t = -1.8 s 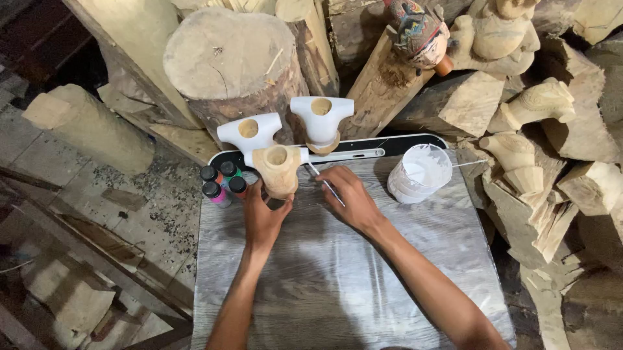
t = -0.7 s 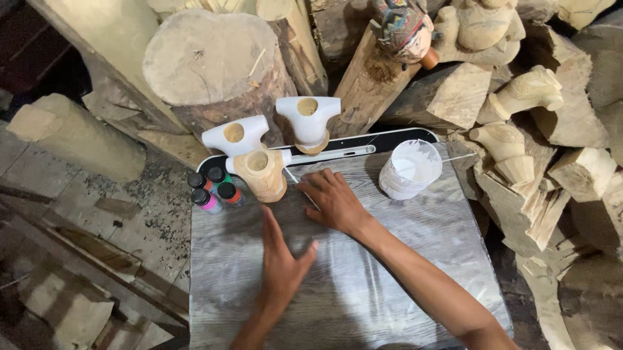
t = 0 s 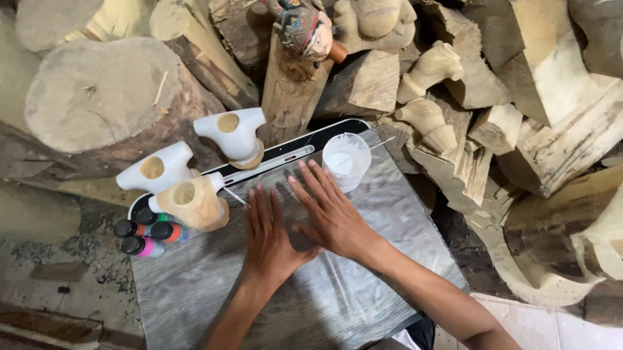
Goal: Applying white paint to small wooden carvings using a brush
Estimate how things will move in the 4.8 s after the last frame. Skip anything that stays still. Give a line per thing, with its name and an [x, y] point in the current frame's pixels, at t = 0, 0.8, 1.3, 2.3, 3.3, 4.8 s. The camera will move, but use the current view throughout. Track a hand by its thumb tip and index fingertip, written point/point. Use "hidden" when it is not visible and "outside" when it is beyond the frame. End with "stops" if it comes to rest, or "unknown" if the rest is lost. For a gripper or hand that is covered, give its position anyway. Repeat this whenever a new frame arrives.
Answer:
bare wooden torso carving: [428, 124] [428, 124] [428, 124] [428, 124] [428, 122] [457, 121]
left hand: [320, 255]/[275, 192] [348, 247]/[307, 179] [407, 268]/[391, 190] [417, 176]/[418, 126] [418, 150]/[416, 109] [452, 165]/[450, 107]
right hand: [294, 227]/[287, 180] [339, 221]/[351, 169] [400, 183]/[437, 141] [421, 147]/[451, 111] [426, 146]/[452, 123] [455, 161]/[493, 133]

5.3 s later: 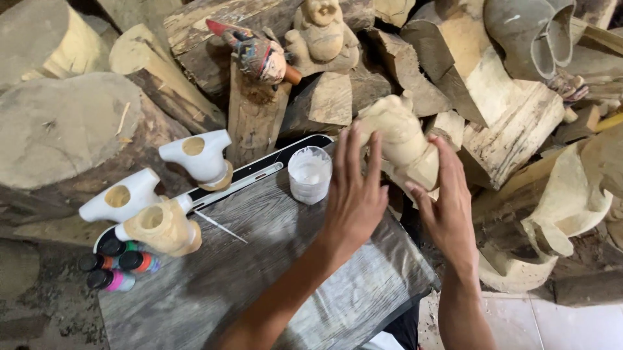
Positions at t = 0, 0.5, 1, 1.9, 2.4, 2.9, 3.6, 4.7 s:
thin white paintbrush: [220, 227] [220, 227] [220, 227] [220, 227] [220, 227] [223, 227] [235, 218] [322, 144]
bare wooden torso carving: [398, 139] [256, 207] [240, 217] [249, 212] [250, 213] [249, 210] [249, 210] [259, 205]
left hand: [380, 186]/[376, 132] [289, 242]/[243, 210] [272, 255]/[225, 223] [270, 252]/[235, 216] [260, 251]/[235, 217] [254, 264]/[241, 263] [265, 266]/[249, 263] [285, 216]/[249, 222]
right hand: [404, 185]/[438, 136] [295, 240]/[296, 187] [270, 244]/[267, 203] [270, 235]/[270, 202] [269, 242]/[262, 208] [254, 252]/[246, 244] [248, 245]/[242, 235] [319, 142]/[316, 137]

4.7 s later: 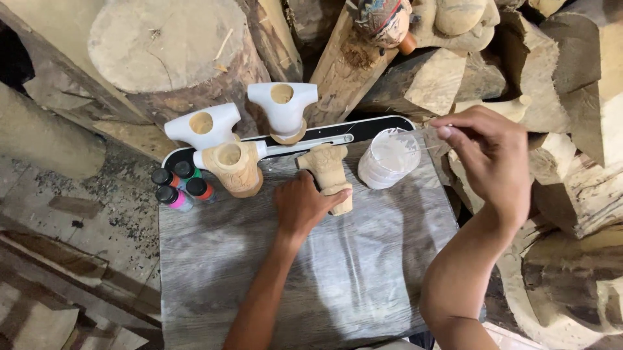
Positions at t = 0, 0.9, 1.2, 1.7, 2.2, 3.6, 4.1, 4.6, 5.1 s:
thin white paintbrush: [428, 131] [413, 135] [414, 142] [411, 135] [408, 136] [396, 133] [424, 125] [406, 121] [379, 122]
bare wooden torso carving: [327, 174] [319, 171] [317, 164] [318, 163] [323, 161] [323, 163] [322, 163] [319, 162] [307, 158]
left hand: [350, 193]/[310, 187] [318, 192]/[301, 186] [326, 205]/[302, 180] [325, 190]/[307, 157] [330, 189]/[310, 159] [334, 188]/[311, 163] [327, 188]/[308, 160] [322, 185]/[302, 159] [320, 181]/[293, 157]
right hand: [437, 130]/[434, 123] [416, 130]/[412, 128] [415, 150]/[417, 142] [403, 138]/[397, 137] [401, 138]/[399, 138] [391, 138]/[388, 136] [430, 113]/[418, 125] [399, 126]/[407, 119] [374, 126]/[377, 119]

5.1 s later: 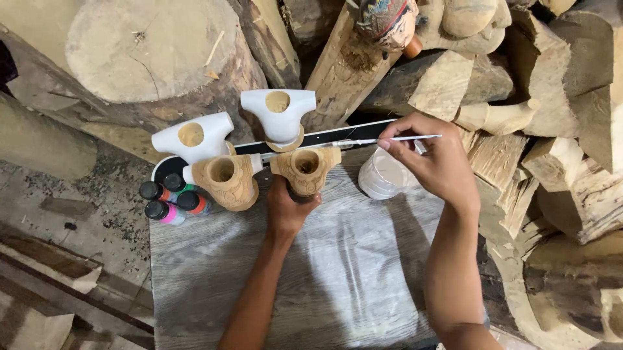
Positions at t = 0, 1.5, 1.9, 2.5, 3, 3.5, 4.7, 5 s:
thin white paintbrush: [386, 140] [386, 158] [384, 161] [381, 157] [386, 153] [382, 148] [381, 159] [376, 162]
right hand: [379, 144]/[383, 137] [376, 160]/[376, 162] [377, 163]/[379, 166] [370, 160]/[372, 162] [376, 157]/[376, 158] [371, 150]/[371, 152] [372, 163]/[374, 163] [369, 166]/[372, 167]

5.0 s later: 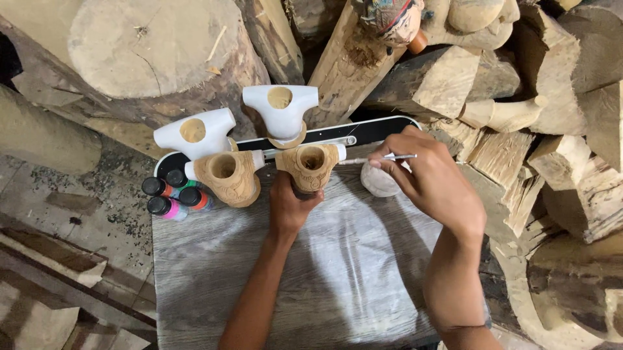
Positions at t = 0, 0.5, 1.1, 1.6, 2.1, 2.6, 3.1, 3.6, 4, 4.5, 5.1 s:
thin white paintbrush: [378, 159] [385, 150] [390, 146] [391, 150] [386, 152] [385, 155] [383, 157] [380, 164] [383, 155] stops
right hand: [371, 163]/[374, 164] [372, 154]/[373, 156] [381, 149]/[379, 149] [381, 154]/[383, 154] [373, 157]/[373, 157] [371, 159]/[373, 160] [372, 160]/[375, 161] [375, 166]/[376, 169] [369, 159]/[372, 159] stops

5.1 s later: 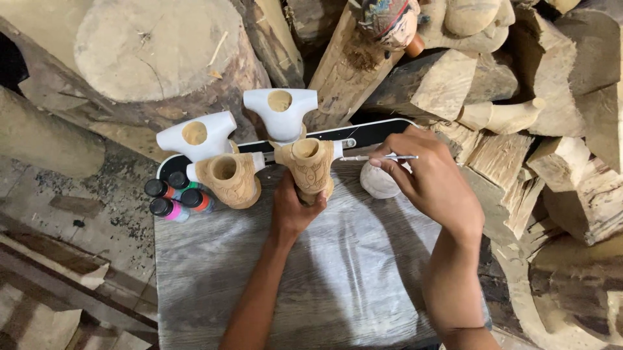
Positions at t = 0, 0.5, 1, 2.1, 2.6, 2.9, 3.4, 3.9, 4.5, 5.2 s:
thin white paintbrush: [378, 157] [386, 145] [383, 155] [375, 154] [376, 153] [378, 157] [366, 163] [371, 158] [378, 151] [383, 152]
right hand: [368, 161]/[372, 163] [376, 148]/[378, 148] [373, 158]/[375, 157] [363, 158]/[366, 159] [365, 158]/[367, 160] [366, 158]/[368, 162] [359, 168]/[365, 170] [364, 162]/[363, 161] [367, 154]/[366, 154] [370, 155]/[371, 157]

